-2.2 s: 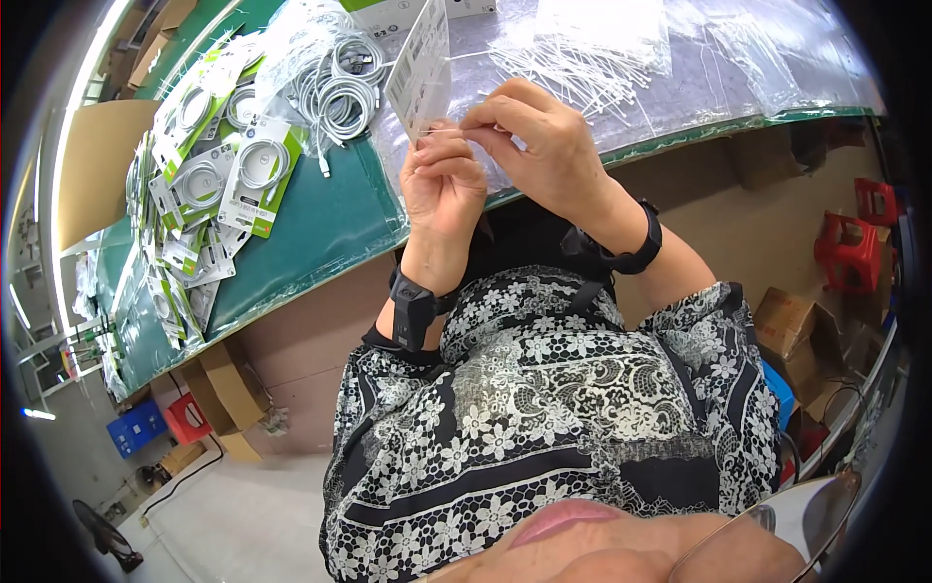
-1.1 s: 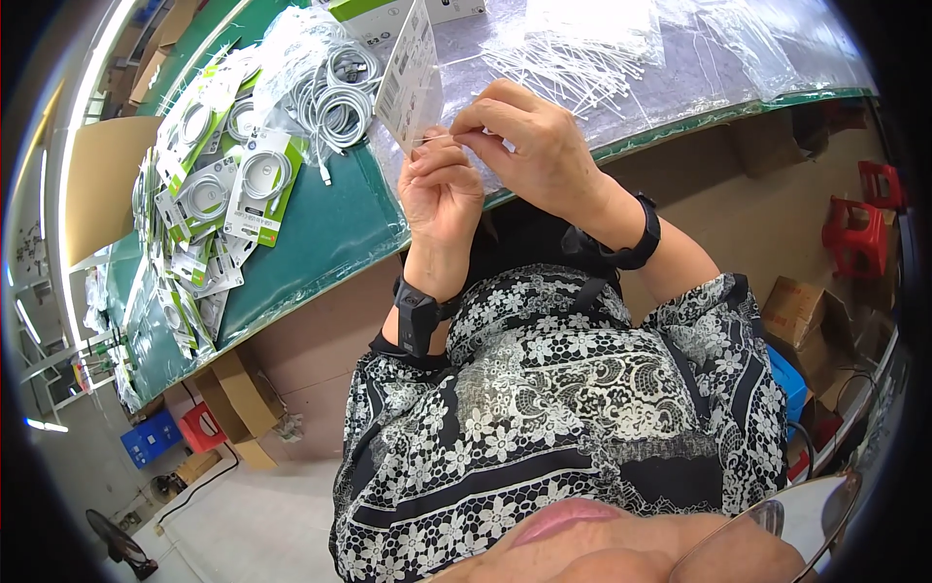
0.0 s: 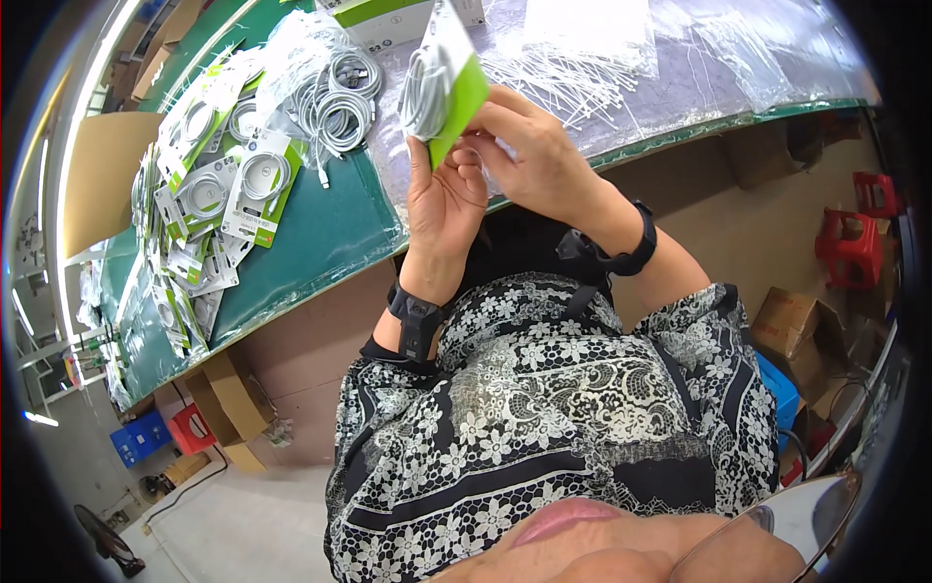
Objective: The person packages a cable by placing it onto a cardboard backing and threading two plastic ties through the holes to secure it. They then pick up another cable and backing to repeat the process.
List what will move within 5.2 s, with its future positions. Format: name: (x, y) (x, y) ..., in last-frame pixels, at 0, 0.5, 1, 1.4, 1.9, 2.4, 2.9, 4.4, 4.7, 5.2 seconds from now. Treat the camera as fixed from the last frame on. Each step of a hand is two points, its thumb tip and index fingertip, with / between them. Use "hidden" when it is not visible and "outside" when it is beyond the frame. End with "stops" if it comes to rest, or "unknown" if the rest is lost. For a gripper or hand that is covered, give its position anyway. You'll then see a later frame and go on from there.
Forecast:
green and white backing card: (449, 85) (470, 104) (454, 123) (457, 126) (462, 129) (462, 121) (469, 131) (470, 136) (471, 137) (479, 141)
coiled white USB cable: (425, 90) (472, 94) (480, 113) (485, 118) (491, 119) (488, 110) (500, 124) (498, 130) (499, 131) (513, 134)
white zip tie: hidden (485, 162) (502, 158) (508, 161) (513, 167) (506, 163) (523, 188) (531, 198) (537, 200) (542, 206)
left hand: (406, 139)/(441, 122) (428, 141)/(454, 120) (461, 161)/(441, 132) (478, 173)/(454, 136) (472, 170)/(457, 136) (464, 166)/(459, 137) (465, 179)/(472, 145) (465, 180)/(476, 146) (480, 185)/(487, 153) (495, 188)/(494, 154)
right hand: (472, 138)/(462, 125) (527, 130)/(520, 96) (493, 127)/(537, 58) (507, 126)/(544, 51) (522, 124)/(552, 59) (522, 165)/(513, 156) (534, 157)/(529, 100) (522, 188)/(523, 153) (526, 184)/(525, 160) (556, 167)/(551, 155)

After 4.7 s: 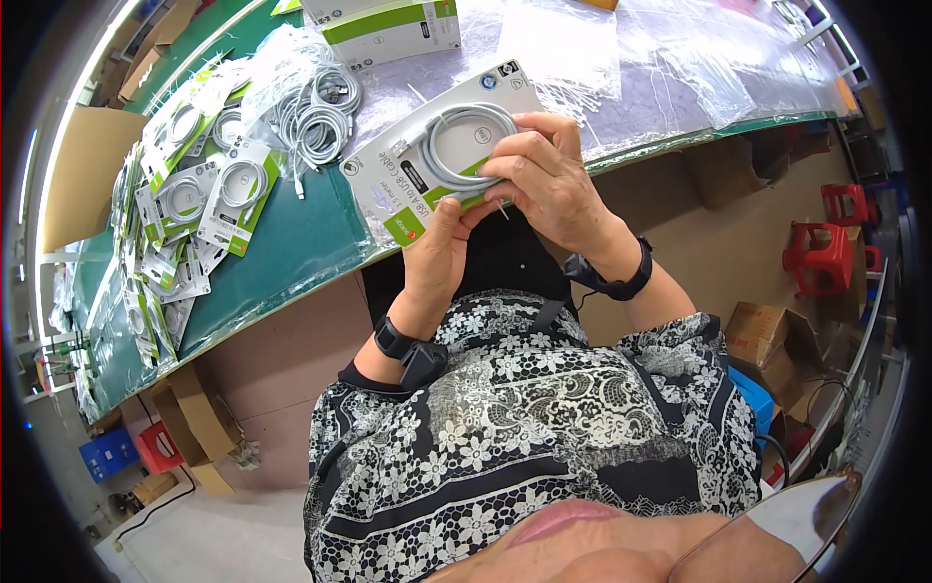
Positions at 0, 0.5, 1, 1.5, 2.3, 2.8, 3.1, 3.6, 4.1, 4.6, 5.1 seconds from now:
green and white backing card: (443, 150) (450, 155) (455, 146) (497, 202) (539, 230) (480, 202) (452, 159) (434, 150) (437, 153) (519, 226) (463, 154)
coiled white USB cable: (469, 146) (481, 148) (483, 143) hidden hidden hidden (491, 149) (468, 149) (473, 150) (477, 152) (482, 153)
white zip tie: (502, 210) (507, 216) (504, 215) (546, 206) (606, 195) (507, 210) (483, 173) (488, 191) (476, 181) (480, 192) (482, 201)
left hand: (449, 195)/(457, 167) (464, 199)/(463, 167) (455, 197)/(447, 162) (476, 219)/(460, 200) (482, 227)/(490, 213) (476, 218)/(459, 190) (456, 202)/(428, 175) (438, 195)/(416, 158) (442, 201)/(413, 159) (482, 235)/(480, 219) (439, 198)/(451, 171)
right hand: (492, 195)/(491, 171) (521, 180)/(516, 167) (510, 205)/(508, 201) (495, 197)/(489, 191) (575, 149)/(495, 150) (525, 214)/(532, 186) (516, 172)/(511, 164) (506, 184)/(503, 173) (503, 187)/(500, 178) (514, 203)/(519, 188) (529, 169)/(535, 137)

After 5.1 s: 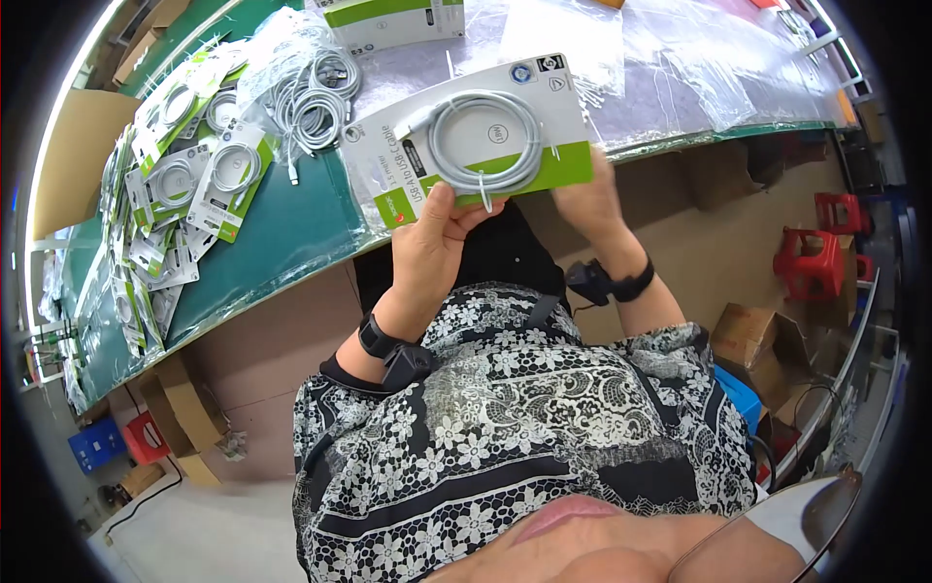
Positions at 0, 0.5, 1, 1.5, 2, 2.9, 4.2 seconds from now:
green and white backing card: (466, 141) (477, 148) (466, 143) (465, 154) (463, 156) (457, 161) (429, 136)
coiled white USB cable: (485, 141) (497, 146) (489, 136) (489, 144) (490, 145) (484, 151) (461, 147)
white zip tie: (484, 191) (501, 189) (497, 175) (495, 177) (495, 177) (480, 188) (442, 177)
left hand: (439, 186)/(453, 159) (459, 189)/(471, 166) (452, 180)/(464, 159) (454, 186)/(469, 167) (456, 188)/(462, 163) (437, 193)/(444, 167) (406, 153)/(399, 135)
right hand: (531, 160)/(539, 128) (496, 175)/(492, 146) (503, 169)/(498, 146) (509, 180)/(510, 162) (521, 178)/(512, 167) (484, 185)/(483, 145) (526, 125)/(522, 100)

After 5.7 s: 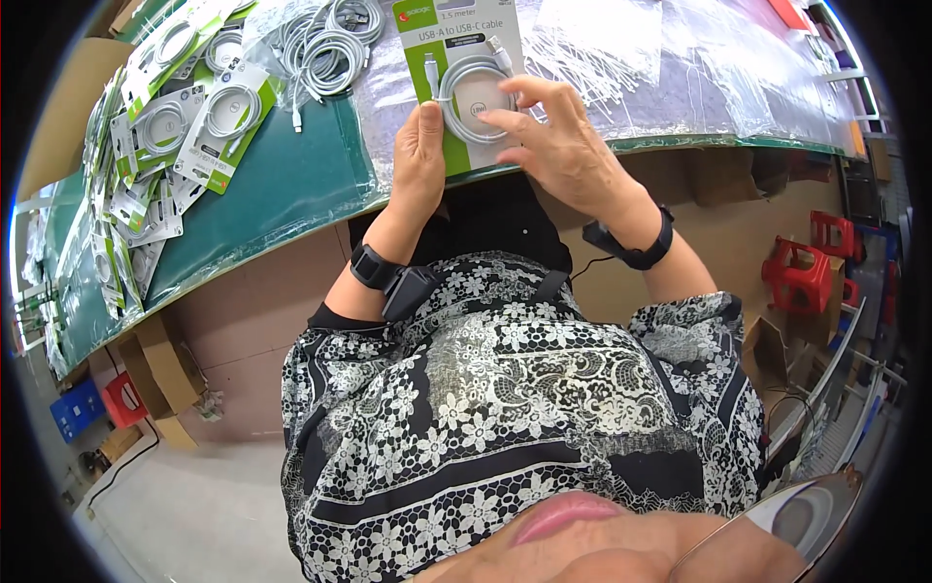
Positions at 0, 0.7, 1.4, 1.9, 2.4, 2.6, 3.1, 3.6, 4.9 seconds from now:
green and white backing card: (460, 80) (395, 93) (453, 57) (442, 28) (450, 29) (449, 29) (453, 32) (405, 19) (419, 34)
coiled white USB cable: (478, 98) (398, 104) (445, 55) hidden hidden hidden hidden (400, 17) (442, 43)
white zip tie: (441, 101) (355, 115) (417, 34) outside outside outside outside hidden (399, 63)
white zip tie: hidden hidden (543, 73) (493, 63) (481, 63) (480, 61) (482, 69) hidden (473, 95)
left hand: (432, 104)/(463, 99) (376, 118)/(387, 104) (418, 74)/(458, 87) (458, 64)/(456, 70) (461, 67)/(459, 72) (459, 68)/(458, 73) (462, 73)/(465, 75) (364, 46)/(416, 34) (438, 75)/(444, 49)
right hand: (502, 157)/(494, 132) (572, 99)/(571, 93) (555, 75)/(558, 69) (514, 71)/(512, 61) (510, 71)/(501, 62) (505, 72)/(494, 62) (506, 76)/(494, 66) (524, 93)/(522, 67) (494, 101)/(488, 89)

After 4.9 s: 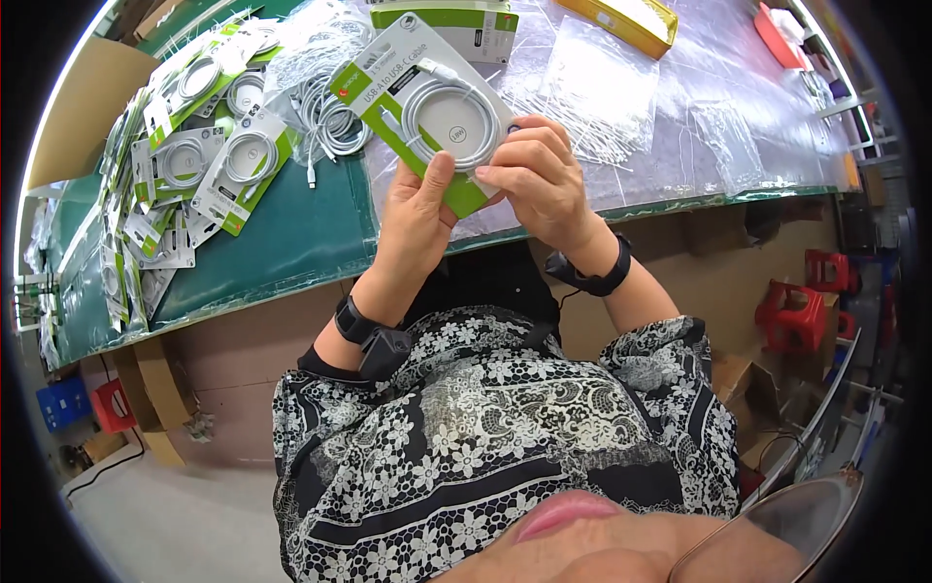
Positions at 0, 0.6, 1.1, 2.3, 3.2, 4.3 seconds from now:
green and white backing card: (428, 112) (548, 236) (571, 269) (475, 106) (511, 124) (510, 177)
coiled white USB cable: (449, 122) hidden hidden (496, 145) (514, 143) hidden
white zip tie: (409, 140) (414, 229) (425, 269) (378, 175) (400, 195) (427, 206)
white zip tie: (475, 176) hidden hidden (506, 179) (498, 183) hidden
left hand: (444, 155)/(451, 127) (495, 194)/(490, 167) (508, 216)/(510, 192) (486, 184)/(464, 159) (493, 194)/(474, 174) (499, 209)/(488, 191)
right hand: (493, 181)/(488, 172) (545, 204)/(536, 180) (529, 188)/(516, 159) (524, 188)/(527, 174) (522, 182)/(521, 176) (508, 193)/(506, 163)

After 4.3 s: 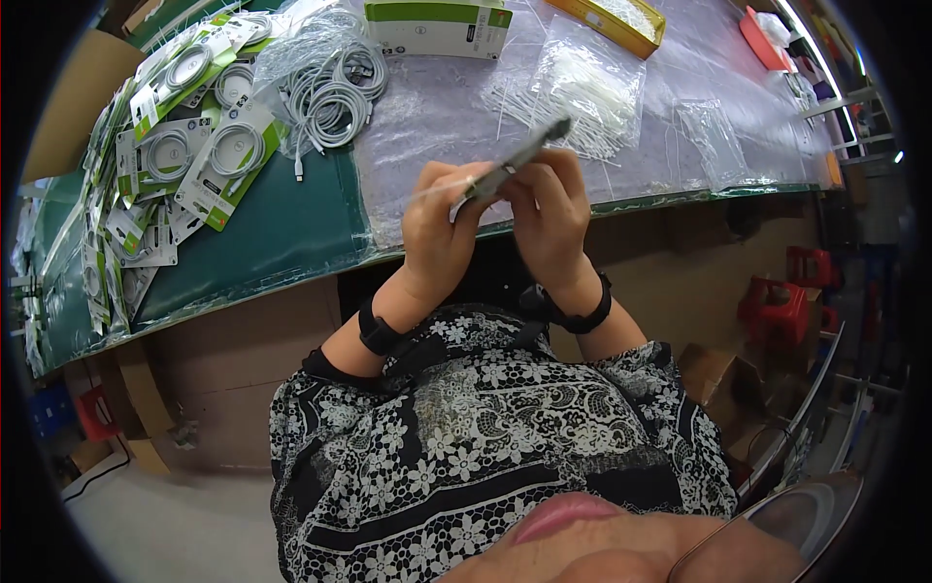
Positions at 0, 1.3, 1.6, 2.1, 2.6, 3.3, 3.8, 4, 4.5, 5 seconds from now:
green and white backing card: (507, 168) (443, 118) (445, 124) (437, 113) (465, 138) (471, 133) (494, 159) (461, 129) (456, 134) (471, 148)
coiled white USB cable: hidden (457, 148) (457, 153) (468, 154) (473, 163) (486, 171) (500, 195) (469, 149) (461, 160) (471, 161)
white zip tie: (422, 195) (413, 153) (413, 160) (370, 198) (431, 164) (444, 174) (447, 190) (427, 151) (422, 158) (437, 159)
white zip tie: hidden (478, 200) (481, 203) (483, 195) (489, 218) (493, 222) (495, 245) (485, 195) (470, 205) (480, 202)
left hand: (495, 199)/(486, 180) (453, 188)/(445, 160) (452, 192)/(442, 162) (467, 197)/(446, 168) (467, 201)/(460, 172) (481, 211)/(468, 173) (480, 227)/(472, 181) (465, 191)/(458, 155) (450, 172)/(446, 152) (458, 169)/(465, 156)
right hand: (504, 184)/(503, 154) (552, 151)/(551, 137) (532, 162)/(529, 145) (503, 204)/(499, 192) (502, 200)/(498, 169) (495, 201)/(499, 170) (493, 194)/(490, 166) (510, 192)/(513, 155) (479, 204)/(472, 177) (478, 201)/(474, 177)

